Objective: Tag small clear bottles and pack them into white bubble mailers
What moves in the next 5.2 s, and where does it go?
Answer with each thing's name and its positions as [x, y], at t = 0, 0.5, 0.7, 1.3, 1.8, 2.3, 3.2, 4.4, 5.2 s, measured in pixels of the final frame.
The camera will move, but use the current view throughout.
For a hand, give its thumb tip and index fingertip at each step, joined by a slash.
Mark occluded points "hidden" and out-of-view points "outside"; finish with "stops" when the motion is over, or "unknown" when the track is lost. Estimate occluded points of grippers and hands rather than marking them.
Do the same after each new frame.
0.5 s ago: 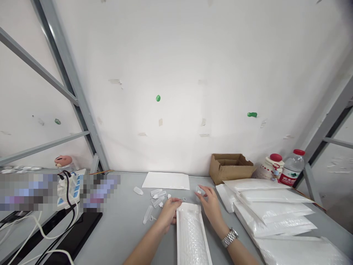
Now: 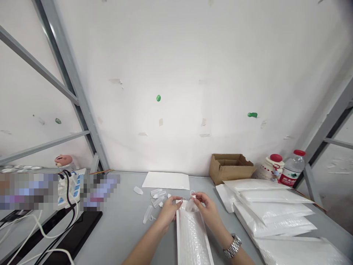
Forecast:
white bubble mailer: [193, 236] [191, 237] [191, 235] [182, 235] [180, 235] [178, 236] [183, 238] stops
small clear bottle: [158, 201] [158, 201] [158, 201] [158, 201] [158, 201] [158, 201] [158, 200] [184, 200] [190, 210]
left hand: [184, 199]/[182, 199] [186, 201]/[185, 200] [185, 200]/[185, 199] [184, 199]/[183, 197] [181, 198]/[180, 195] [182, 199]/[180, 195] [163, 196]/[162, 192] [186, 199]/[181, 196] [177, 208]/[176, 208]
right hand: [193, 196]/[192, 196] [192, 200]/[190, 196] [194, 198]/[193, 194] [191, 202]/[191, 200] [188, 206]/[189, 204] [183, 212]/[190, 226] [183, 222]/[181, 216] [189, 201]/[185, 198] [193, 210]/[191, 210]

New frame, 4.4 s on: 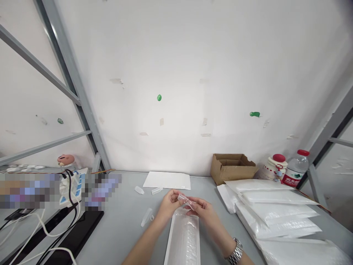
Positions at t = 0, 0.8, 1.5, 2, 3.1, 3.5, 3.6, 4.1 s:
white bubble mailer: [184, 239] [183, 240] [184, 238] [184, 238] [189, 230] [187, 230] [189, 230] [191, 231]
small clear bottle: [185, 200] [191, 211] [188, 208] hidden hidden hidden hidden hidden
left hand: [187, 199]/[182, 196] [178, 208]/[177, 208] [185, 197]/[181, 204] [185, 198]/[181, 205] [174, 189]/[175, 185] [178, 190]/[173, 185] [176, 189]/[174, 184] [169, 185]/[184, 198]
right hand: [190, 201]/[186, 199] [194, 211]/[192, 211] [189, 204]/[189, 204] [183, 219]/[190, 224] [191, 203]/[192, 209] [190, 204]/[190, 209] [191, 203]/[190, 207] [196, 198]/[195, 196]

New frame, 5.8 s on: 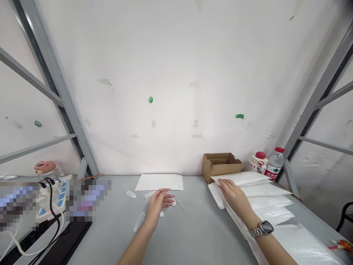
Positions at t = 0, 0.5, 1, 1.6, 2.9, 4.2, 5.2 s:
small clear bottle: [157, 204] [157, 204] [157, 204] [160, 195] [164, 193] [180, 203] [181, 204]
thin white plastic tag: [180, 204] [180, 204] [180, 202] [182, 200] [184, 196] [182, 199] [183, 201]
left hand: [168, 189]/[169, 189] [149, 188]/[148, 190] [157, 192]/[155, 193] [165, 189]/[164, 191] [170, 192]/[170, 189] [185, 209]/[186, 205] [186, 210]/[187, 204]
right hand: [223, 186]/[216, 181] [192, 202]/[186, 195] [187, 206]/[180, 204] [188, 202]/[187, 207] [193, 195]/[193, 194] [185, 202]/[181, 203] [188, 210]/[183, 198]

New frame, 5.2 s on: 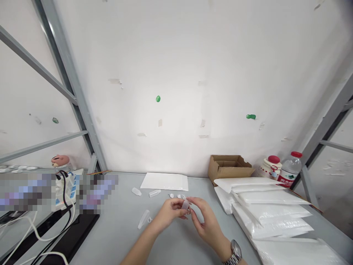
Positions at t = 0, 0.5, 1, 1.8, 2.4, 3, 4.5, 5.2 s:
left hand: [190, 211]/[192, 206] [191, 213]/[192, 208] [192, 213]/[193, 208] [189, 204]/[189, 202] [190, 205]/[189, 202] [191, 207]/[189, 205] [190, 208]/[189, 203] [186, 199]/[191, 201]
right hand: [193, 212]/[188, 199] [197, 205]/[196, 192] [189, 203]/[187, 201] [191, 208]/[187, 197] [195, 203]/[189, 199] [194, 203]/[188, 202] [192, 204]/[186, 201] [198, 202]/[191, 198]

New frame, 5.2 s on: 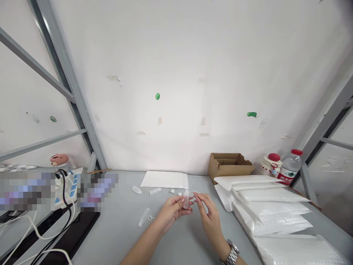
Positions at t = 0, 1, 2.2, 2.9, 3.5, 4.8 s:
small clear bottle: [186, 201] [186, 200] [187, 202] [188, 203] [188, 202] [158, 183]
thin white plastic tag: [191, 197] [190, 196] [190, 196] [192, 198] [192, 197] [160, 180]
left hand: [186, 198]/[192, 199] [186, 197]/[191, 202] [188, 199]/[193, 203] [189, 201]/[194, 205] [192, 202]/[194, 203] [163, 181]/[159, 180]
right hand: [198, 200]/[192, 196] [197, 200]/[191, 197] [198, 201]/[191, 198] [198, 199]/[192, 199] [197, 198]/[191, 197] [181, 192]/[180, 194]

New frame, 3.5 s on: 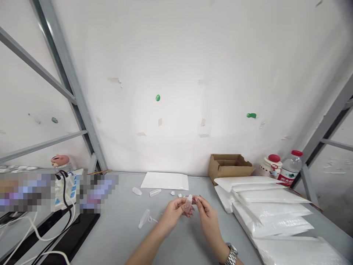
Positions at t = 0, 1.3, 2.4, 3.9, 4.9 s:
small clear bottle: [189, 203] [158, 184] [185, 202] [188, 205] [188, 205]
thin white plastic tag: [192, 198] [160, 181] [185, 194] [189, 196] [188, 197]
small white bottle cap: [180, 195] [180, 193] [191, 199] [193, 205] [193, 204]
left hand: [192, 203]/[194, 204] [163, 182]/[159, 181] [185, 206]/[186, 200] [185, 207]/[191, 203] [185, 206]/[191, 202]
right hand: [197, 199]/[192, 198] [181, 193]/[180, 195] [190, 199]/[191, 199] [193, 197]/[196, 210] [191, 199]/[193, 207]

